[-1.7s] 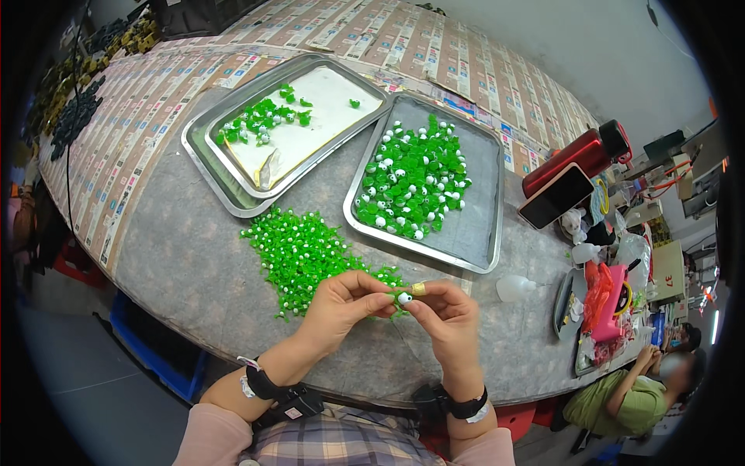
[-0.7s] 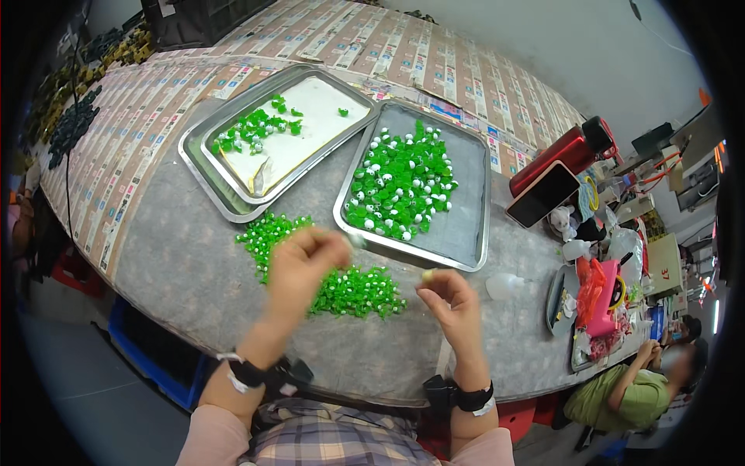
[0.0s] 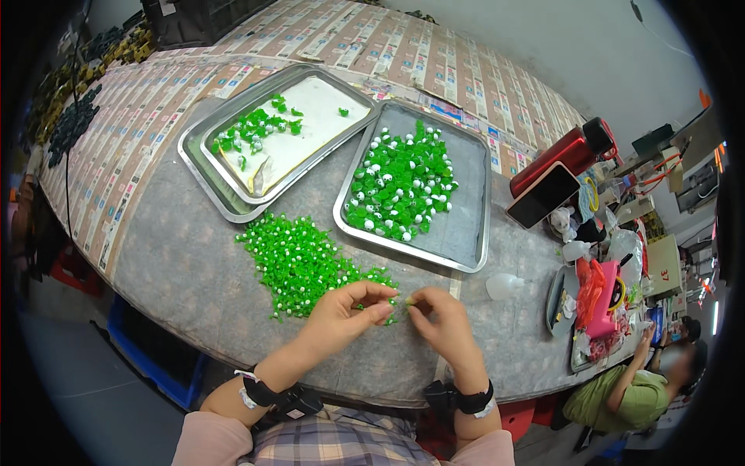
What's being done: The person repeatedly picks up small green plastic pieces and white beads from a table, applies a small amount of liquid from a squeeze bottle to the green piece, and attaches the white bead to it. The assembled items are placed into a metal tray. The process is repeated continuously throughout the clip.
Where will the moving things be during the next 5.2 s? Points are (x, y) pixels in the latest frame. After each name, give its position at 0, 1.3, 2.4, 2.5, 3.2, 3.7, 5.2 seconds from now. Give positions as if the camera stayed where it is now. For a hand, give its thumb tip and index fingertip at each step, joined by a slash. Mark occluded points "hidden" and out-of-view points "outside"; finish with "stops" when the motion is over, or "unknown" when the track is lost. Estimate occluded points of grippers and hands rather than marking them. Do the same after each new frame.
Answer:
translucent squeeze bottle: (503, 285) (526, 291) (467, 313) (468, 313) (468, 316) (518, 285) (502, 287)
left hand: (388, 311)/(395, 294) (380, 301)/(392, 293) (377, 302)/(382, 304) (378, 301)/(382, 304) (380, 308)/(381, 299) (377, 304)/(378, 295) (373, 298)/(379, 292)
right hand: (413, 310)/(416, 304) (520, 301)/(529, 278) (440, 327)/(480, 291) (446, 327)/(483, 290) (457, 329)/(484, 291) (515, 286)/(532, 274) (402, 306)/(407, 288)

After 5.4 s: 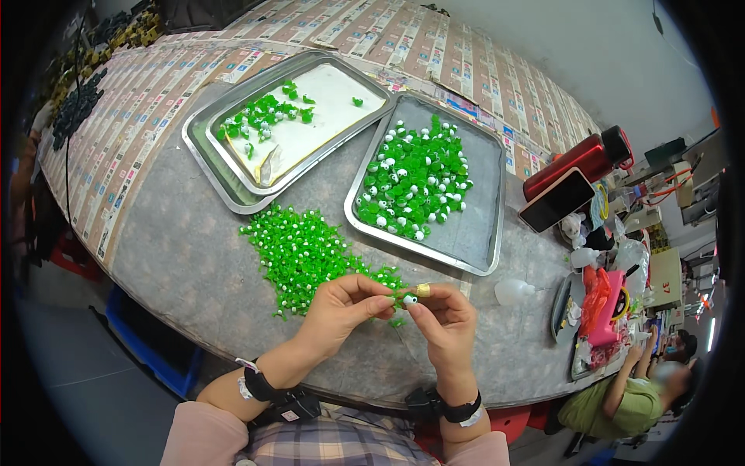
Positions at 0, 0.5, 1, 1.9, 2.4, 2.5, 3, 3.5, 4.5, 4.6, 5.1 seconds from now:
translucent squeeze bottle: (512, 292) (512, 292) (512, 292) (512, 292) (512, 292) (512, 292) (534, 302) (485, 329) stops
small green plastic piece: (397, 298) (400, 314) (406, 325) hidden hidden hidden hidden hidden hidden hidden hidden
white bead with green trim: (410, 299) (410, 314) (413, 324) hidden hidden hidden hidden hidden hidden hidden hidden
small green plastic piece: hidden hidden hidden (419, 322) (397, 318) (398, 312) (393, 304) (396, 308) stops
left hand: (385, 299)/(389, 294) (393, 321)/(395, 311) (401, 331)/(399, 322) (412, 331)/(419, 318) (390, 318)/(398, 311) (389, 313)/(398, 305) (384, 299)/(387, 297) (389, 305)/(390, 303) (388, 306)/(393, 305) (389, 310)/(392, 303) (390, 312)/(391, 303)
right hand: (411, 309)/(419, 292) (415, 319)/(417, 301) (416, 330)/(412, 313) (429, 325)/(431, 318) (538, 314)/(553, 306) (543, 301)/(562, 293) (533, 315)/(540, 290) (459, 347)/(502, 306) (485, 342)/(507, 310) (491, 348)/(505, 316) (477, 343)/(508, 307)

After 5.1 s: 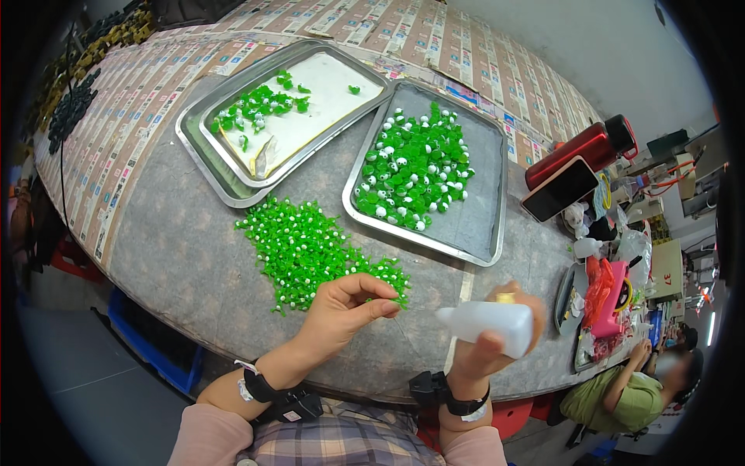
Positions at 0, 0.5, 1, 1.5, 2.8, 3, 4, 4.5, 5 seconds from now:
translucent squeeze bottle: (490, 325) (514, 279) stops
white bead with green trim: hidden hidden hidden (414, 301) (407, 305) (410, 309) (282, 146) hidden hidden
left hand: (391, 306)/(392, 296) (390, 299)/(391, 290) (385, 292)/(387, 285) (386, 297)/(392, 288) (391, 305)/(394, 300) (393, 310)/(396, 305) (282, 167)/(272, 145) (385, 289)/(392, 271) (386, 290)/(393, 273)
right hand: (482, 338)/(514, 300) (511, 284)/(528, 268) (429, 228)/(434, 213) (419, 309)/(425, 280) (412, 313)/(416, 295) (415, 315)/(417, 291) (415, 272)/(415, 256) (444, 282)/(446, 265) (420, 284)/(424, 276)

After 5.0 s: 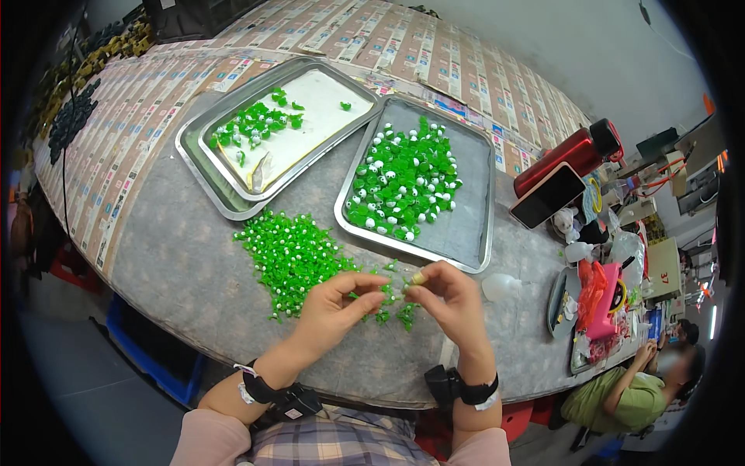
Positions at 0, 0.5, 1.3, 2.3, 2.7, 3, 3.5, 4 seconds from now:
translucent squeeze bottle: (499, 287) (499, 287) (512, 319) (475, 321) (483, 327) (472, 325) (518, 283) (502, 291)
small green plastic piece: (388, 290) (386, 289) (391, 305) (390, 304) (391, 305) (391, 305) (386, 301) (387, 300)
left hand: (378, 297)/(384, 281) (374, 293)/(385, 285) (381, 305)/(386, 301) (380, 304)/(382, 304) (382, 309)/(386, 303) (382, 309)/(385, 299) (379, 305)/(381, 295) (380, 301)/(380, 294)
right hand: (411, 291)/(414, 283) (538, 299)/(559, 291) (500, 342)/(529, 300) (446, 339)/(489, 302) (473, 344)/(500, 310) (454, 342)/(487, 305) (514, 287)/(532, 279) (518, 289)/(540, 278)

